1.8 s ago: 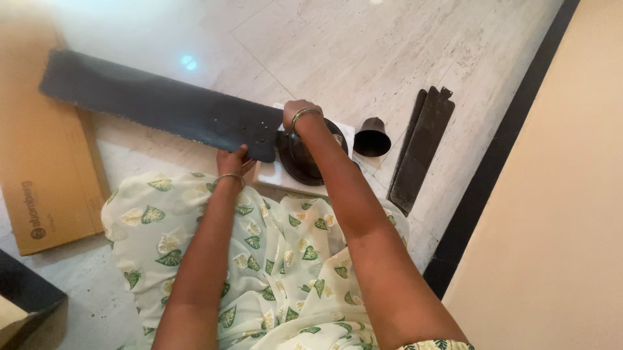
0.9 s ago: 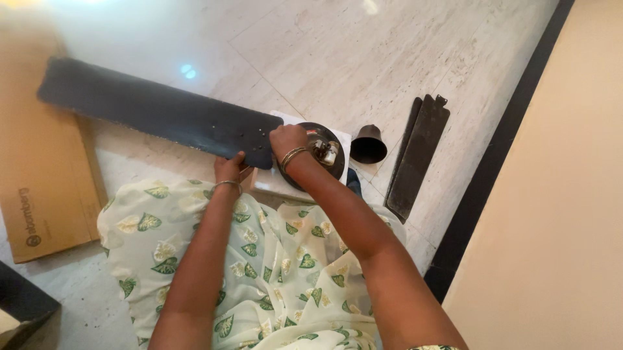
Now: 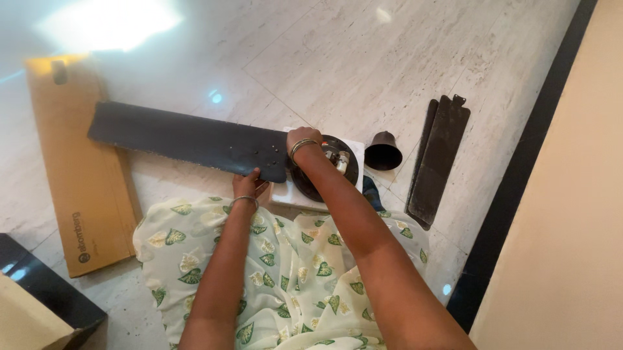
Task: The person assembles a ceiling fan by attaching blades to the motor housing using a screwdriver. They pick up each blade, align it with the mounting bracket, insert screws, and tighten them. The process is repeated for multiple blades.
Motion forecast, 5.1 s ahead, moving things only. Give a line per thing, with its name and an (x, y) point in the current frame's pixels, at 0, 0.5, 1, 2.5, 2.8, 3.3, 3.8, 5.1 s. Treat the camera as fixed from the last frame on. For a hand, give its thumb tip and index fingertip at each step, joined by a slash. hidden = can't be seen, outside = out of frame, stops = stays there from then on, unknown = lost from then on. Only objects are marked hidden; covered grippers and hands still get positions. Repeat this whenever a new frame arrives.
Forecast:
dark brown fan blade: (188, 141) (194, 138) (193, 137) (279, 82) (315, 74) (315, 72) (358, 89) (411, 127)
green-handled screwdriver: hidden (303, 152) (368, 185) (357, 189) (348, 197) (362, 148) (358, 168) (368, 183)
left hand: (258, 170)/(253, 165) (261, 169)/(254, 163) (265, 173)/(259, 170) (294, 159)/(279, 137) (310, 142)/(292, 125) (337, 191)/(295, 177) (325, 176)/(295, 156) (337, 196)/(298, 170)
right hand: (295, 144)/(297, 143) (305, 159)/(311, 155) (358, 181)/(359, 183) (352, 191)/(359, 181) (343, 201)/(354, 188) (357, 148)/(355, 142) (354, 171)/(358, 158) (361, 185)/(364, 174)

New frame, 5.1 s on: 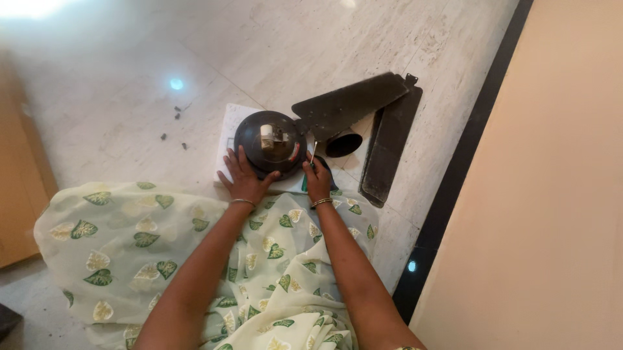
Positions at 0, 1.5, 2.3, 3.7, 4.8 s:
dark brown fan blade: (350, 103) (352, 134) (352, 134) (351, 116) (348, 103)
green-handled screwdriver: (311, 161) (302, 169) (302, 171) (307, 167) (306, 148)
left hand: (278, 175)/(237, 148) (173, 152)/(177, 146) (177, 152)/(175, 151) (232, 132)/(229, 129) (231, 136)/(230, 132)
right hand: (304, 163)/(308, 152) (293, 168)/(296, 160) (292, 169)/(299, 157) (293, 166)/(302, 156) (295, 149)/(297, 150)

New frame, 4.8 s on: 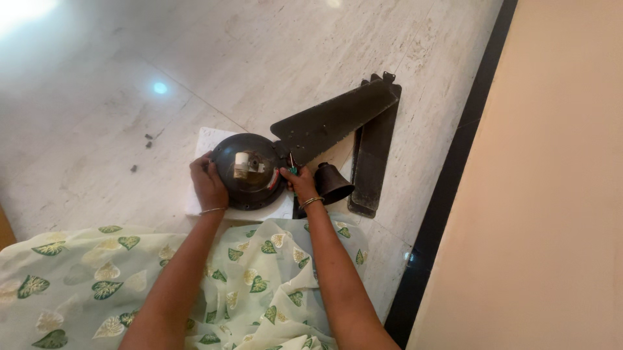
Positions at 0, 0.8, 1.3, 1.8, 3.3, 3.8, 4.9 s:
dark brown fan blade: (334, 119) (312, 111) (296, 109) stops
dark brown fan blade with gold ornament: (374, 151) (374, 151) (374, 151) (374, 151) (373, 137) (371, 141) (266, 169)
green-handled screwdriver: (293, 167) (295, 170) (298, 181) (334, 172) hidden hidden (326, 220)
dark bell-shaped fan canopy: (333, 184) (333, 184) (333, 184) (325, 174) (329, 184) stops
left hand: (210, 163)/(209, 159) (213, 177)/(209, 173) (214, 155)/(209, 152) (213, 167)/(210, 162) (189, 167)/(190, 165) (187, 168)/(187, 166) (240, 141)/(196, 86)
right hand: (281, 169)/(284, 169) (282, 167)/(289, 159) (287, 179)/(292, 171) (322, 166)/(330, 163) (349, 177)/(380, 183) (355, 177)/(369, 179) (306, 221)/(306, 208)

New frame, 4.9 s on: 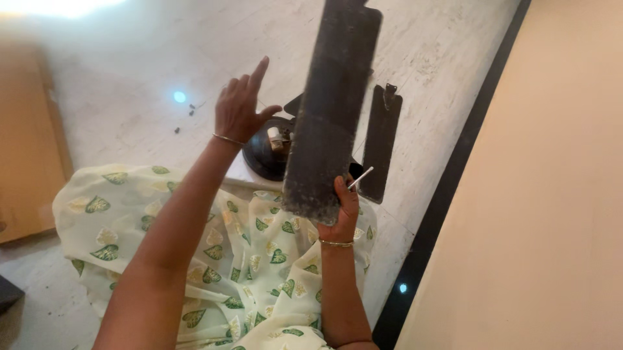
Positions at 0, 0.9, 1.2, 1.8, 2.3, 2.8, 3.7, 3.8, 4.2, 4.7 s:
round dark fan motor housing: (271, 149) (271, 149) (271, 149) (271, 149) (271, 149) (283, 151) (282, 152) (281, 152) (276, 149) (276, 149)
dark brown fan blade with gold ornament: (331, 112) (135, 31) (157, 66) (162, 88) (156, 96) (123, 109) (120, 110) (119, 110) (131, 118) (123, 117)
green-handled screwdriver: (356, 181) (316, 191) (333, 176) (325, 175) hidden hidden (300, 138) (300, 138) (252, 177) (232, 173)
left hand: (287, 113)/(263, 60) (173, 56)/(166, 52) (180, 82)/(184, 91) (200, 123)/(205, 130) (209, 143)/(213, 149) (223, 151)/(219, 154) (219, 146)/(213, 147) (218, 146)/(212, 145) (217, 146)/(217, 143) (218, 148)/(218, 139)
right hand: (339, 180)/(340, 170) (319, 170)/(307, 161) (322, 163)/(327, 148) (304, 166)/(310, 164) (249, 171)/(242, 169) (286, 151)/(289, 136) (279, 158)/(289, 131) (278, 156)/(294, 129) (240, 177)/(243, 168) (218, 169)/(226, 161)

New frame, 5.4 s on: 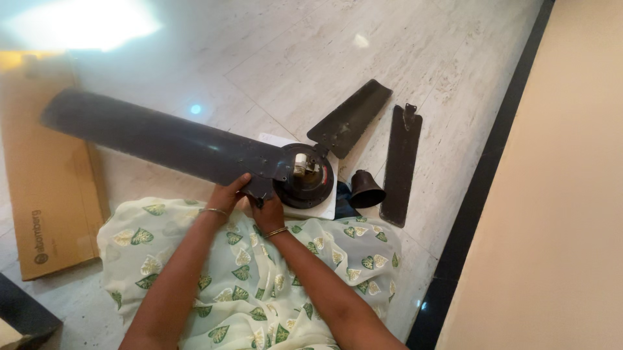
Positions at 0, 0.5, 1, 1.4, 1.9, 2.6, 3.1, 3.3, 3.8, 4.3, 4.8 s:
dark brown fan blade with gold ornament: (165, 142) (140, 127) (132, 144) (131, 144) (132, 142) (135, 147) (137, 138) (139, 138) (138, 139) (129, 137) (130, 137)
green-handled screwdriver: (257, 200) (300, 211) (316, 202) (313, 202) (311, 203) (261, 221) (252, 225) (252, 225) (261, 225) stops
left hand: (247, 175)/(244, 168) (242, 179)/(231, 169) (238, 175)/(224, 168) (240, 174)/(225, 168) (239, 173)/(223, 167) (236, 171)/(219, 173) (238, 173)/(225, 172) stops
right hand: (249, 196)/(256, 185) (287, 199)/(290, 195) (304, 191)/(306, 187) (300, 193)/(302, 187) (300, 195)/(301, 191) (254, 223)/(254, 216) (246, 226)/(245, 222) (244, 225)/(244, 222) (274, 162)/(272, 161) stops

